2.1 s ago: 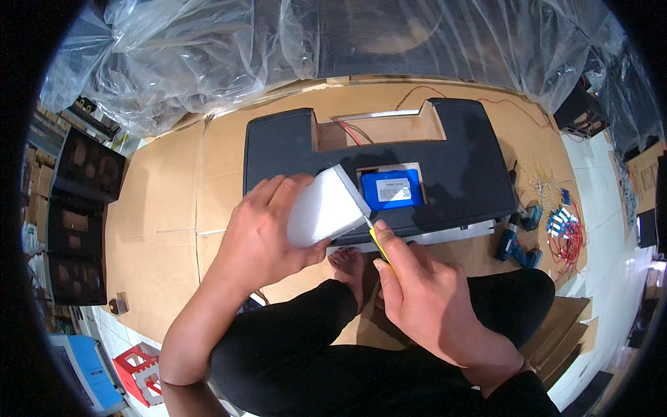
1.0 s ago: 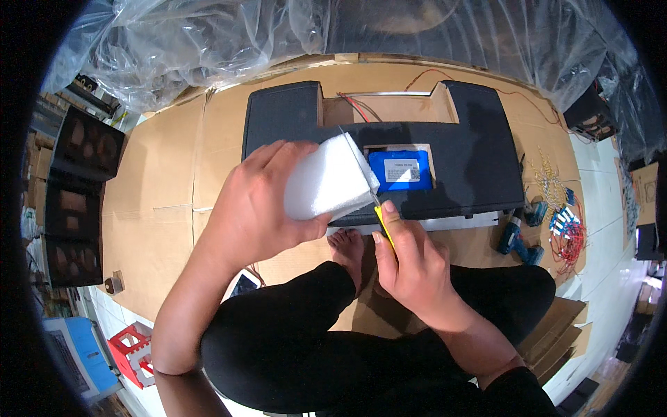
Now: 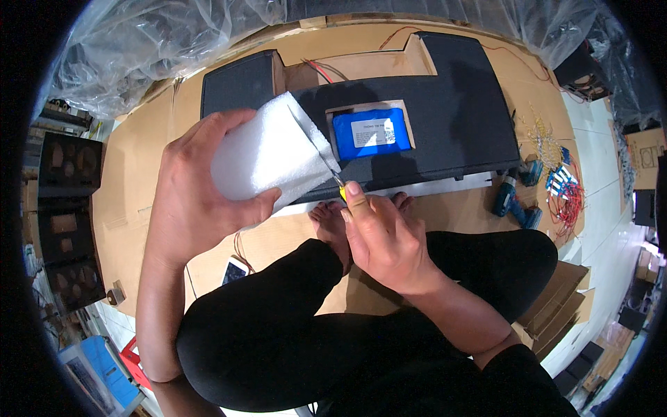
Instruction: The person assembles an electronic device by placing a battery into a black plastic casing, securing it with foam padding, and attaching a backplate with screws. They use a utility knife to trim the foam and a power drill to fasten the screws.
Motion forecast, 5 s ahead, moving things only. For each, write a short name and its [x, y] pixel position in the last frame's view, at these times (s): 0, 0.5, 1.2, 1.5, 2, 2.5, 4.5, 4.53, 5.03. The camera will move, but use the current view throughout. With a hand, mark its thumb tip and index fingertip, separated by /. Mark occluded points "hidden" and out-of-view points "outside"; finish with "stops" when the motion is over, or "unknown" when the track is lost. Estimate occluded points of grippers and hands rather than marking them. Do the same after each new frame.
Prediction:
white foam block: [271, 154] [270, 157] [271, 157] [260, 161] [260, 161] [273, 163] [273, 161] [280, 168] [251, 175]
yellow utility knife: [342, 190] [352, 204] [364, 221] [376, 236] [358, 229] [354, 227] [352, 222] [356, 226] [345, 221]
left hand: [266, 198]/[248, 119] [264, 196]/[246, 117] [263, 197]/[245, 116] [246, 176]/[242, 105] [247, 138]/[266, 105] [271, 133]/[289, 103] [285, 210]/[282, 103] [281, 215]/[283, 104] [239, 167]/[272, 126]
right hand: [350, 220]/[351, 181] [358, 229]/[361, 201] [374, 242]/[379, 226] [383, 261]/[384, 231] [371, 268]/[368, 225] [365, 266]/[363, 220] [355, 264]/[355, 222] [357, 266]/[358, 223] [351, 280]/[354, 225]

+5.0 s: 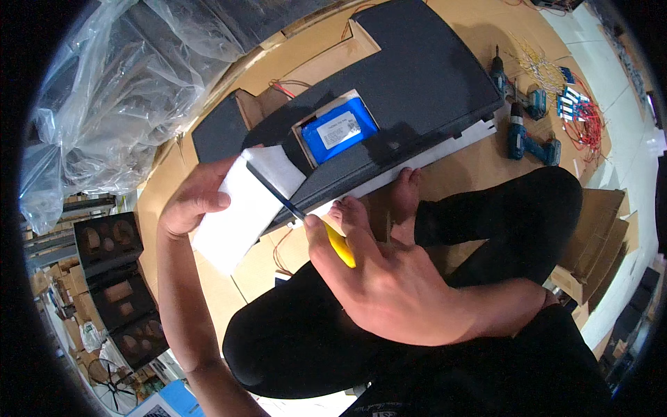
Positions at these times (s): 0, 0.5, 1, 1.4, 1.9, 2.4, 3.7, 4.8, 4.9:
white foam block: [246, 206] [251, 180] [257, 175] [256, 173] [256, 172] [256, 173] [278, 204] [310, 169] [310, 169]
yellow utility knife: [316, 223] [292, 202] [296, 197] [294, 192] [288, 182] [294, 186] [336, 189] [375, 186] [379, 189]
left hand: [228, 207]/[254, 159] [265, 220]/[229, 140] [263, 206]/[233, 152] [265, 206]/[235, 149] [269, 203]/[235, 147] [265, 202]/[235, 148] [241, 179]/[263, 133] [298, 224]/[287, 135] [299, 224]/[287, 136]
right hand: [339, 270]/[322, 225] [315, 249]/[297, 200] [319, 242]/[299, 195] [322, 236]/[298, 188] [319, 226]/[294, 179] [332, 226]/[303, 182] [343, 233]/[331, 202] [395, 223]/[395, 169] [398, 230]/[397, 174]

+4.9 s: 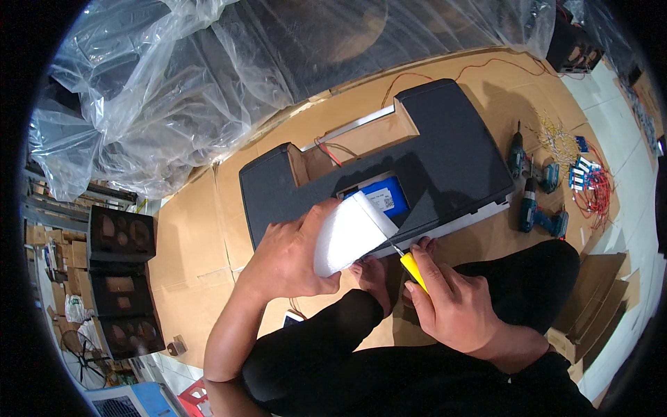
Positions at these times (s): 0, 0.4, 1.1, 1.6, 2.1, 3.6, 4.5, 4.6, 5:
white foam block: [350, 232] [345, 234] [336, 231] [342, 226] [353, 221] [304, 232] [307, 231] [327, 220] [197, 271]
yellow utility knife: [404, 257] [396, 254] [394, 246] [395, 241] [401, 238] [389, 244] [382, 241] [399, 239] [437, 206]
left hand: [333, 275]/[336, 203] [331, 274]/[335, 205] [323, 269]/[331, 202] [328, 267]/[332, 199] [339, 276]/[351, 202] [306, 267]/[305, 198] [340, 258]/[361, 183] [348, 245]/[374, 186] [244, 353]/[124, 293]
right hand: [415, 291]/[420, 248] [409, 290]/[416, 244] [406, 275]/[413, 242] [410, 271]/[421, 251] [411, 269]/[421, 248] [404, 275]/[414, 252] [408, 266]/[414, 241] [411, 266]/[417, 239] [458, 246]/[464, 200]

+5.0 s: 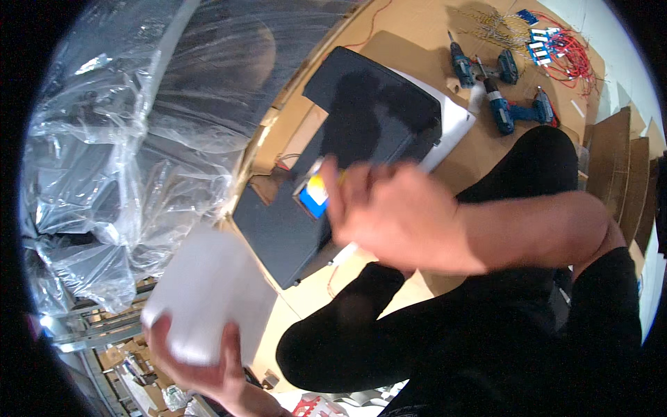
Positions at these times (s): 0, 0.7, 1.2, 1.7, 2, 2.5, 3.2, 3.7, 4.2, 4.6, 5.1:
white foam block: [211, 297] [331, 245] [409, 241] stops
thin white foam slice: hidden [416, 269] [366, 176] [323, 185] [326, 184] [325, 185] [324, 188] [329, 186] [332, 189] [326, 186] [325, 188]
yellow utility knife: [317, 181] [462, 161] [403, 133] [335, 153] [360, 121] [441, 118] [449, 134] [451, 135] [452, 138] [449, 138] [455, 135]
left hand: [225, 330]/[158, 315] [336, 297]/[316, 276] [353, 265]/[345, 242] [354, 239]/[329, 200] [362, 228]/[342, 189] [369, 230]/[342, 176] [369, 234]/[338, 174] [367, 231]/[337, 173] [363, 229]/[348, 184] [368, 225]/[341, 176] [377, 210]/[338, 167]
right hand: [363, 201]/[340, 163] [435, 230]/[432, 213] [392, 170]/[405, 159] [340, 179]/[349, 161] [353, 148]/[371, 130] [425, 142]/[439, 135] [436, 154]/[450, 143] [439, 155]/[451, 143] [440, 157]/[451, 140] [437, 156]/[451, 141] [443, 155]/[453, 144]

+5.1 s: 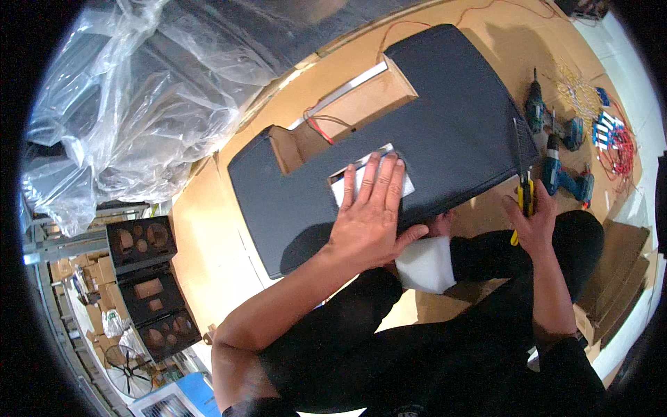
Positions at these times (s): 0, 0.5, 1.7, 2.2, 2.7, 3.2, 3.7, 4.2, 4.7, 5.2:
yellow utility knife: [525, 186] [550, 171] [582, 236] hidden hidden hidden hidden hidden hidden hidden
black backplate with warning text: hidden hidden hidden hidden hidden hidden [361, 339] [362, 340] [255, 335] [374, 291]
clear plastic bag: hidden hidden hidden hidden hidden hidden [361, 338] [362, 339] [255, 332] [416, 280]
left hand: [421, 230]/[398, 163] [408, 237]/[387, 164] [390, 220]/[384, 165] [382, 216]/[366, 151] [351, 210]/[347, 167] [319, 320]/[304, 309] [350, 342]/[336, 344] [360, 351]/[348, 355] [239, 341]/[236, 339] [331, 266]/[323, 250]
right hand: [506, 199]/[519, 192] [550, 172]/[541, 175] [574, 245]/[577, 239] [570, 260]/[564, 255] [442, 223]/[439, 161] [369, 175]/[327, 153] [394, 157]/[366, 142] [395, 169]/[363, 156] [380, 232]/[366, 209] [449, 275]/[443, 260]

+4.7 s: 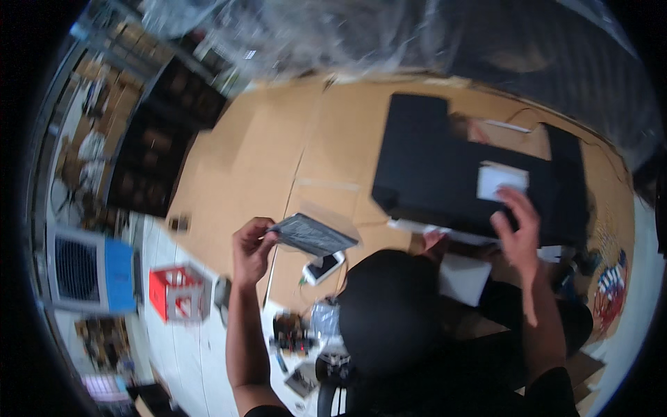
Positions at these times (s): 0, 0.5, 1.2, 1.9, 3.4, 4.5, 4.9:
black backplate with warning text: [313, 236] [506, 239] [532, 269] [511, 275] [596, 348] [575, 263] [552, 246]
clear plastic bag: [316, 232] [521, 252] [556, 271] hidden [621, 309] hidden hidden
left hand: [275, 233]/[272, 229] [490, 206]/[480, 195] [546, 196]/[523, 190] [293, 289]/[291, 287] [584, 328]/[594, 307] [557, 273]/[555, 259] [529, 242]/[530, 228]
right hand: [496, 217]/[498, 196] [523, 271]/[523, 259] [524, 277]/[519, 257] [524, 277]/[521, 259] [592, 363]/[593, 359] [589, 283]/[585, 272] [567, 269]/[559, 262]

